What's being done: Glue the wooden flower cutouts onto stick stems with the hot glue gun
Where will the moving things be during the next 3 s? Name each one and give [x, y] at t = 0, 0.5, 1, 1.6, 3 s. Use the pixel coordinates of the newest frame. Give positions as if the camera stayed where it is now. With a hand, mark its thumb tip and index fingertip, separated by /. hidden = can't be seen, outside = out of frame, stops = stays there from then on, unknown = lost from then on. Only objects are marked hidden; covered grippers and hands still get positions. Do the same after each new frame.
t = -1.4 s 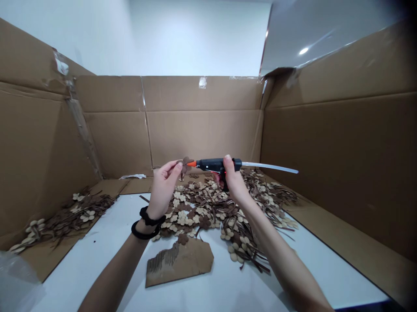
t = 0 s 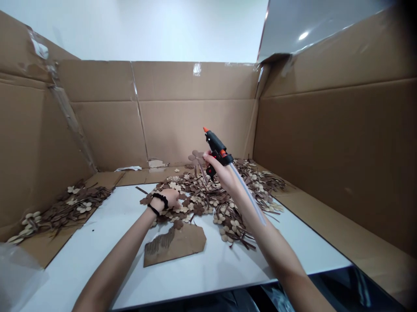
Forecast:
black and orange hot glue gun: [217, 148] [223, 146] [213, 149] [206, 154] [201, 155]
brown wooden flower with stem: [196, 160] [201, 154] [194, 158] [190, 166] [188, 165]
brown wooden flower cutout: hidden [188, 179] [185, 162] stops
left hand: [181, 204]/[177, 202] [186, 181]/[185, 180] [184, 162]/[181, 162] [186, 163]/[183, 164] [190, 166]/[183, 170]
right hand: [205, 153]/[205, 156] [211, 150]/[210, 152] [201, 156]/[201, 156] [195, 160]/[194, 163] [191, 162]/[190, 164]

